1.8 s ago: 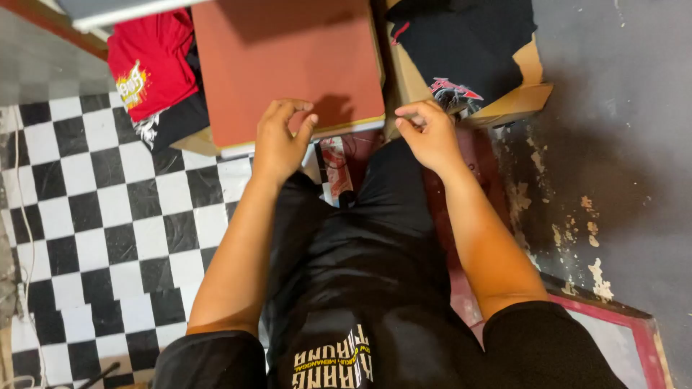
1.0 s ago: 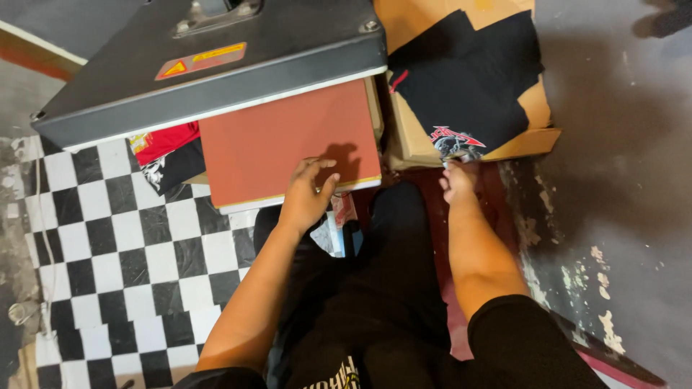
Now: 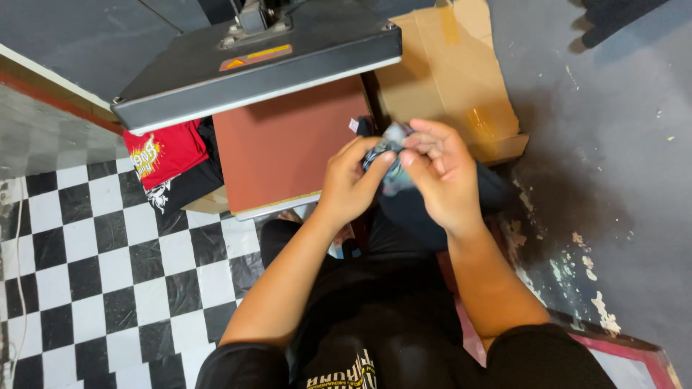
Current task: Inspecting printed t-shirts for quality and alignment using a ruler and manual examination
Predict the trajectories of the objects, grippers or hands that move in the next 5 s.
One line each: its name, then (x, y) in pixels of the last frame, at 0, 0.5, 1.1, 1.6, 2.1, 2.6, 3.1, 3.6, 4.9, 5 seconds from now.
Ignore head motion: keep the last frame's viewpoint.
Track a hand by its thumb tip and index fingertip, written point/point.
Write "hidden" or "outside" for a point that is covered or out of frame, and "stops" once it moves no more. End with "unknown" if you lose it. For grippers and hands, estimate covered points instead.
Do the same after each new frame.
black t-shirt with colorful graphic print: (416, 189) (317, 213) (308, 212) (284, 186) (302, 206) (294, 215) (293, 219) (299, 217) (323, 223) (327, 224)
left hand: (394, 159)/(391, 148) (313, 221)/(298, 211) (236, 197)/(240, 195) (270, 179)/(275, 165) (311, 223)/(289, 184) (239, 176)/(250, 179) (225, 174)/(233, 189) (233, 186)/(246, 184) (292, 201)/(272, 168) (307, 209)/(285, 160)
right hand: (400, 157)/(415, 123) (347, 173)/(355, 155) (350, 168)/(356, 146) (293, 249)/(294, 191) (310, 189)/(314, 170) (316, 187)/(314, 172) (340, 197)/(329, 188) (339, 169)/(336, 154) (340, 181)/(325, 173) (342, 179)/(327, 174)

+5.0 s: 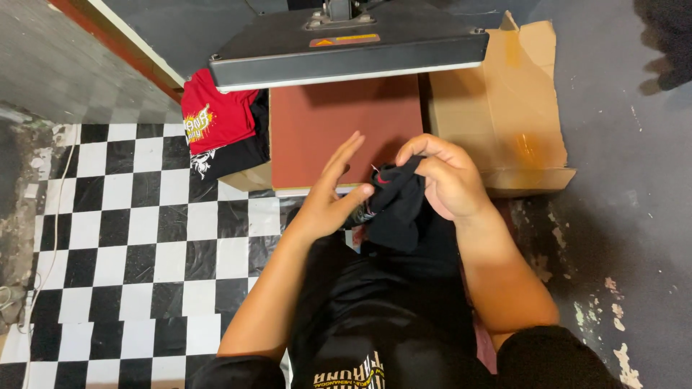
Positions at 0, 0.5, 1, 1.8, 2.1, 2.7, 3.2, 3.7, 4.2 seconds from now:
black t-shirt with colorful graphic print: (394, 203) (397, 196) (393, 181) (385, 190) (379, 179) (372, 186) (370, 197) (376, 199) (378, 202)
left hand: (372, 188)/(362, 138) (375, 197)/(361, 187) (363, 202)/(346, 179) (323, 181)/(301, 153) (301, 152)/(287, 139) (294, 158)/(276, 153) (301, 162)/(290, 157) (303, 167)/(299, 163) (326, 177)/(327, 184)
right hand: (414, 165)/(400, 157) (424, 151)/(413, 134) (429, 132)/(432, 131) (453, 141)/(471, 129) (461, 140)/(472, 126) (452, 128)/(454, 112) (432, 155)/(437, 141) (442, 153)/(443, 147) (432, 162)/(434, 154)

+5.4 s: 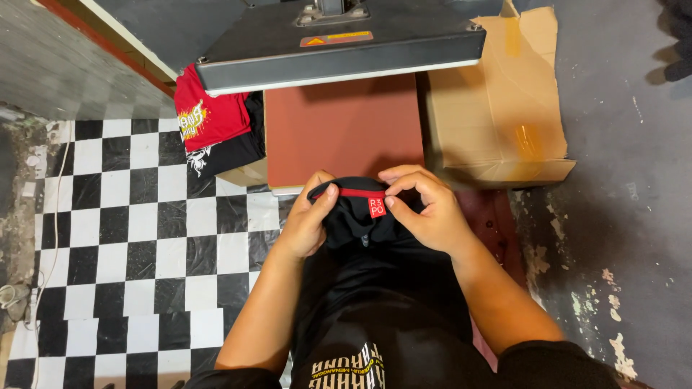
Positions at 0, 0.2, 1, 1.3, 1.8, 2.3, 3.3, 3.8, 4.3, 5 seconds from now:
black t-shirt with colorful graphic print: (362, 216) (363, 216) (363, 219) (360, 215) (363, 213) (378, 205) (357, 187) (366, 187) (375, 189) (373, 206)
left hand: (332, 185)/(335, 195) (334, 187)/(336, 198) (360, 204)/(348, 181) (347, 189)/(336, 169) (338, 181)/(328, 173) (339, 206)/(327, 188) (283, 151)/(264, 148) (300, 154)/(288, 157) (333, 180)/(336, 157) (370, 178)/(366, 178)
right hand: (387, 197)/(388, 193) (384, 202)/(385, 191) (372, 204)/(375, 198) (381, 191)/(379, 189) (391, 173)/(391, 170) (416, 155)/(417, 150) (424, 148)/(422, 139) (430, 136)/(426, 133) (423, 147)/(416, 142) (378, 179)/(379, 167)

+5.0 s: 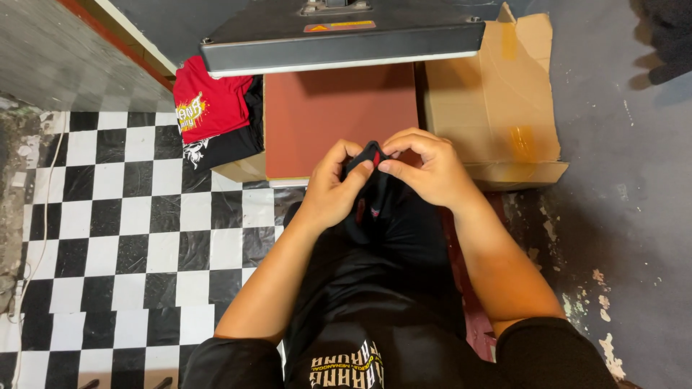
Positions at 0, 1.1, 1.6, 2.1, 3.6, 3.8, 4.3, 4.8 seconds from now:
black t-shirt with colorful graphic print: (373, 192) (388, 191) (404, 166) (378, 167) (400, 179) (408, 184) (409, 160) (365, 187)
left hand: (370, 165)/(367, 164) (357, 195)/(349, 161) (333, 184)/(320, 171) (283, 158)/(269, 152) (368, 155)/(369, 103) (386, 181)/(387, 160) (320, 164)/(311, 153) (331, 143)/(338, 122)
right hand: (378, 166)/(380, 154) (412, 153)/(408, 137) (483, 94)/(484, 86) (474, 109)/(479, 106) (413, 147)/(403, 153) (426, 146)/(423, 152) (488, 99)/(487, 86) (392, 168)/(392, 158)

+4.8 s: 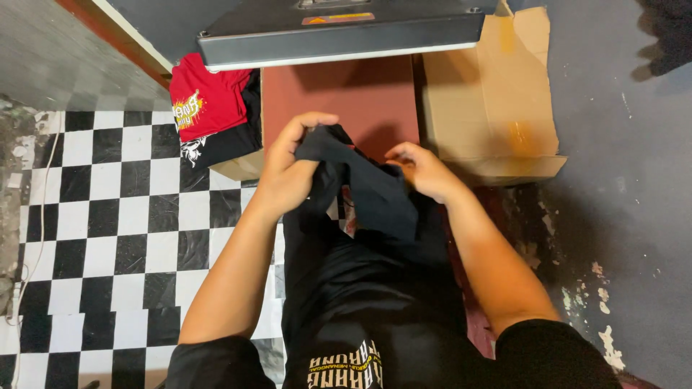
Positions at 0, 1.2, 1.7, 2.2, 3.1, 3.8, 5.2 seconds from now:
black t-shirt with colorful graphic print: (362, 184) (409, 153) (407, 164) (367, 162) (377, 177) (355, 172) (375, 161)
left hand: (326, 139)/(333, 117) (363, 215)/(359, 186) (357, 180)/(351, 155) (282, 132)/(276, 119) (286, 128)/(282, 120) (255, 122)/(257, 114) (312, 149)/(302, 144)
right hand: (389, 164)/(389, 154) (466, 109)/(460, 103) (446, 127)/(438, 118) (428, 159)/(434, 150) (420, 175)/(411, 138) (418, 160)/(424, 131) (444, 142)/(438, 128)

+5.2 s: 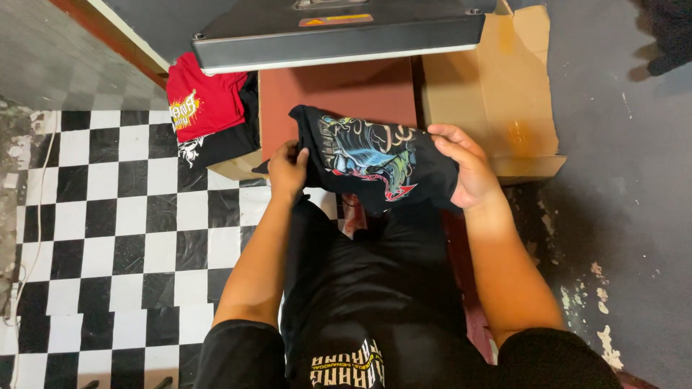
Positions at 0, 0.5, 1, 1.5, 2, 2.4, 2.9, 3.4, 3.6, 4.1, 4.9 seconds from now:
black t-shirt with colorful graphic print: (370, 162) (368, 166) (362, 161) (345, 172) (337, 163) (336, 163) (337, 159) (334, 169) (342, 162) (349, 156) (340, 154)
left hand: (307, 150)/(297, 145) (315, 158)/(306, 151) (273, 141)/(275, 147) (247, 152)/(250, 159) (237, 140)/(228, 158) (210, 147)/(187, 163) (204, 157)/(188, 157) (214, 159)/(204, 158) (200, 154)/(185, 153) (209, 165)/(184, 150) (196, 146)/(169, 130)
right hand: (438, 143)/(432, 128) (428, 154)/(428, 136) (423, 155)/(435, 138) (437, 143)/(438, 131) (432, 137)/(443, 116) (476, 110)/(484, 102) (467, 123)/(483, 92) (435, 137)/(454, 116) (470, 114)/(491, 91) (497, 109)/(507, 98) (485, 122)/(494, 109)

